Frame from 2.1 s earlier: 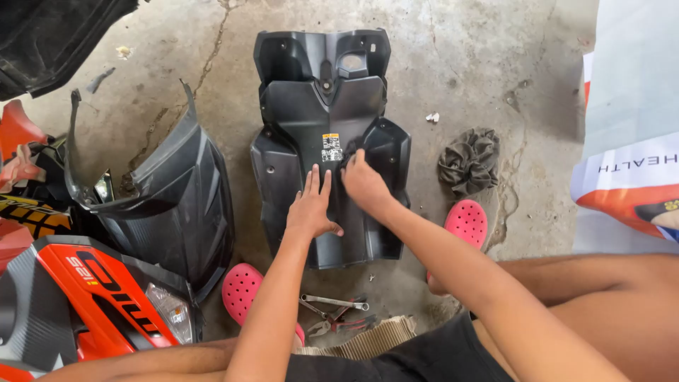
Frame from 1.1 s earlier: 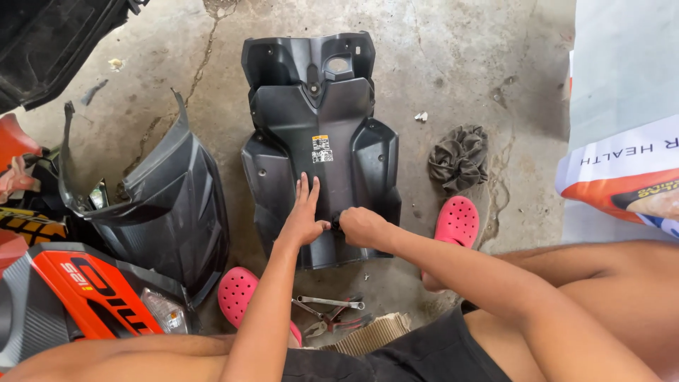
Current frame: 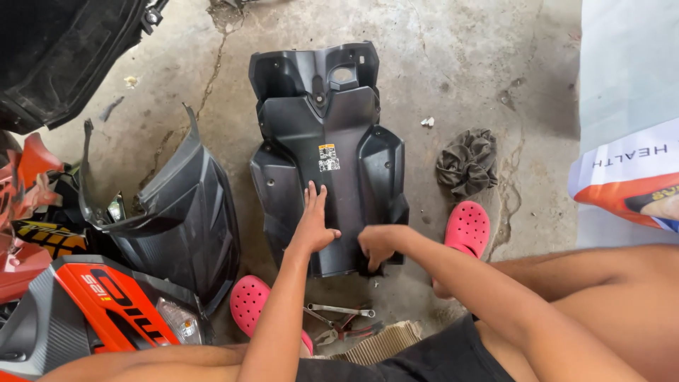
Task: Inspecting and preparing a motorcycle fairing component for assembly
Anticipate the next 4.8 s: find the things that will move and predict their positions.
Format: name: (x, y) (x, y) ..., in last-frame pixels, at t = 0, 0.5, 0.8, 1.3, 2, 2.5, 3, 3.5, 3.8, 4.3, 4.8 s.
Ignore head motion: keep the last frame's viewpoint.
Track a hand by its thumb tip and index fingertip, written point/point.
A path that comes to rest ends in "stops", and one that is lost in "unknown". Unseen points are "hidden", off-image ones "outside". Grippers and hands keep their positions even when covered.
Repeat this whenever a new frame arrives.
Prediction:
small black wiping cloth: (368, 263) (365, 227) (364, 206) (361, 170) (376, 229) (370, 228) (380, 246) (380, 242) (369, 203) (377, 171) (383, 146)
left hand: (342, 235)/(321, 189) (353, 251)/(321, 190) (355, 251)/(323, 191) (355, 253)/(321, 194) (355, 251)/(322, 190) (353, 245)/(320, 187) (351, 247)/(321, 188) (352, 249)/(320, 190) (379, 219)/(363, 181) (381, 185)/(364, 160) (386, 163)/(384, 154)
right hand: (372, 271)/(376, 263) (365, 192)/(373, 190) (366, 207)/(369, 205) (362, 179)/(364, 165) (372, 235)/(377, 226) (371, 237)/(370, 226) (378, 255)/(378, 248) (384, 251)/(380, 251) (365, 192)/(363, 187) (389, 150)/(395, 147) (388, 154)/(391, 148)

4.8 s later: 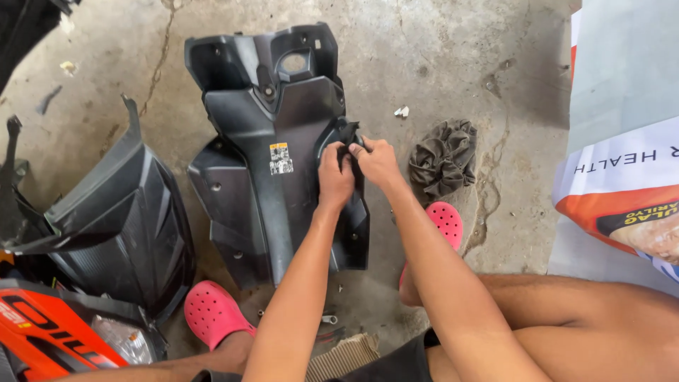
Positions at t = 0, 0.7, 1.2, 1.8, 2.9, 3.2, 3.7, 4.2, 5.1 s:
black inner fairing panel with warning sticker: (278, 160) (278, 159) (276, 153) (276, 150) (276, 144) (276, 146) (273, 149) (275, 143) (283, 137)
small black wiping cloth: (346, 138) (354, 202) (360, 220) (346, 226) (363, 228) (275, 176) (257, 197) (248, 215) (244, 197)
left hand: (349, 157)/(347, 147) (350, 215)/(350, 208) (363, 232)/(362, 216) (347, 239)/(345, 227) (356, 234)/(352, 243) (266, 171)/(264, 169) (251, 200)/(252, 195) (226, 210)/(223, 210) (242, 209)/(223, 191)
right hand: (352, 145)/(358, 138) (354, 145)/(357, 136) (353, 137)/(357, 129) (354, 134)/(358, 126) (352, 129)/(357, 121) (349, 128)/(353, 119) (281, 189)/(269, 156) (264, 208)/(262, 202) (257, 202)/(256, 198)

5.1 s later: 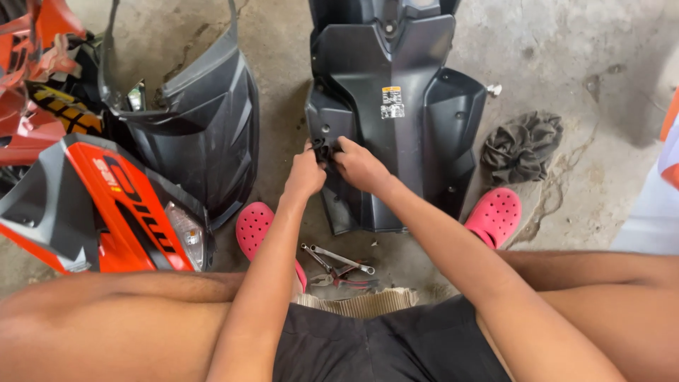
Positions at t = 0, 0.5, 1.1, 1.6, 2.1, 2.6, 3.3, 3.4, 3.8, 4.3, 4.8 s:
black inner fairing panel with warning sticker: (389, 106) (393, 111) (388, 109) (387, 112) (380, 110) (389, 111) (390, 100) (390, 96) (389, 122) stops
small black wiping cloth: (325, 154) (335, 186) (333, 212) (331, 211) (353, 137) (357, 137) (467, 85) (468, 87) (468, 150) (438, 172) (422, 150)
left hand: (324, 164)/(309, 142) (322, 166)/(307, 144) (317, 167)/(302, 145) (317, 170)/(304, 151) (307, 165)/(297, 153) (319, 145)/(302, 133) (295, 124)/(304, 145) (302, 127)/(305, 146) (305, 77)/(293, 87) (263, 112)/(256, 114) (343, 135)/(325, 113)
right hand: (336, 163)/(335, 159) (347, 185)/(340, 182) (332, 232)/(327, 229) (336, 223)/(338, 228) (362, 148)/(364, 137) (376, 148)/(371, 132) (472, 109)/(474, 106) (469, 107)/(468, 106) (456, 166)/(460, 161) (446, 172)/(447, 178) (416, 154)/(421, 147)

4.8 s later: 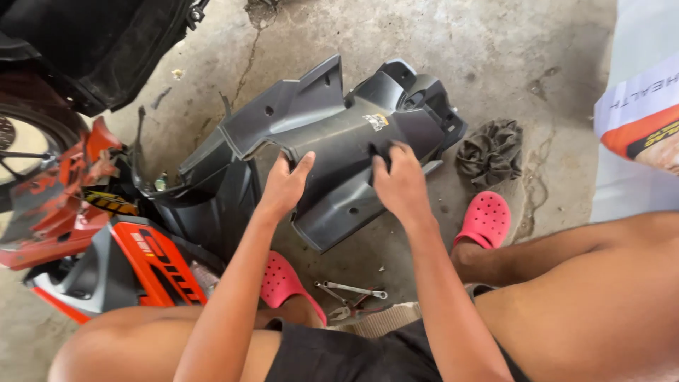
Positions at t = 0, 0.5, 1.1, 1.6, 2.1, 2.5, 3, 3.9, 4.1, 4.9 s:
black inner fairing panel with warning sticker: (345, 140) (363, 128) (356, 140) (341, 134) (339, 126) (347, 128) (339, 121) (354, 119) (352, 128) (354, 123)
small black wiping cloth: (382, 155) (339, 130) (327, 101) (303, 145) (269, 132) (271, 131) (240, 178) (315, 140) (342, 118) (299, 121)
left hand: (315, 157)/(301, 147) (312, 133)/(303, 140) (276, 134)/(305, 134) (281, 138)/(294, 136) (277, 160)/(288, 163) (320, 189)/(316, 147) (316, 165)/(296, 133) (314, 192)/(321, 139) (312, 188)/(319, 134) (315, 190)/(321, 139)
right hand: (376, 158)/(383, 154) (344, 155)/(343, 122) (356, 106)/(342, 111) (316, 114)/(324, 110) (268, 164)/(274, 152) (275, 105)/(284, 139) (267, 202)/(254, 198) (323, 146)/(319, 141) (345, 127)/(341, 119) (306, 140)/(301, 110)

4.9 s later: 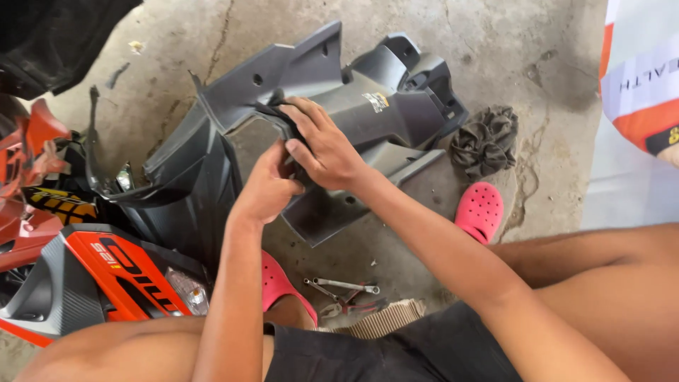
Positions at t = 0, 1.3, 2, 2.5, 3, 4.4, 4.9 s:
small black wiping cloth: (280, 120) (357, 118) (329, 181) (318, 180) (310, 168) (379, 146) (361, 160)
left hand: (301, 193)/(305, 137) (295, 192)/(299, 132) (302, 145)/(307, 142) (291, 142)/(300, 140) (295, 143)/(301, 140) (301, 158)/(295, 140) (292, 149)/(286, 141)
right hand: (289, 141)/(281, 107) (349, 152)/(349, 140) (334, 177)/(347, 172) (306, 195)/(336, 178) (312, 180)/(325, 178) (368, 162)/(385, 168) (386, 158)/(388, 159)

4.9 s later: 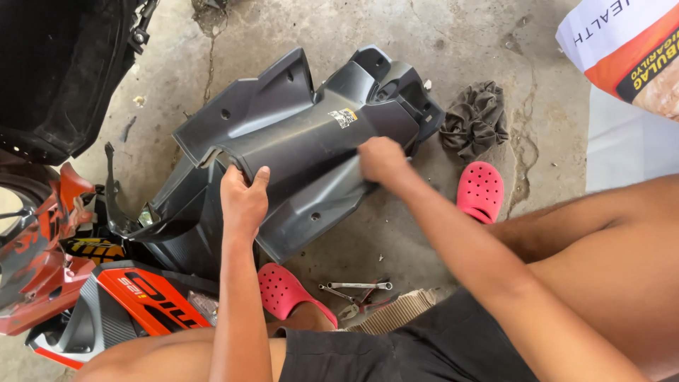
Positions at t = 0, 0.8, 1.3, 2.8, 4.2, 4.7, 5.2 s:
black inner fairing panel with warning sticker: (309, 139) (305, 141) (296, 147) (298, 148) (304, 159) (339, 154) (352, 159)
small black wiping cloth: (340, 166) (304, 200) (337, 184) (327, 206) (245, 190) (256, 160) (270, 157)
left hand: (264, 170)/(259, 163) (269, 168)/(261, 167) (263, 170)/(257, 171) (267, 174)/(262, 179) (255, 177)/(249, 180) (284, 180)/(268, 154) (276, 190)/(265, 160)
right hand: (369, 160)/(372, 160) (318, 214)/(319, 213) (360, 177)/(347, 184) (340, 208)/(343, 201) (258, 186)/(242, 174) (275, 148)/(253, 151) (289, 158)/(269, 152)

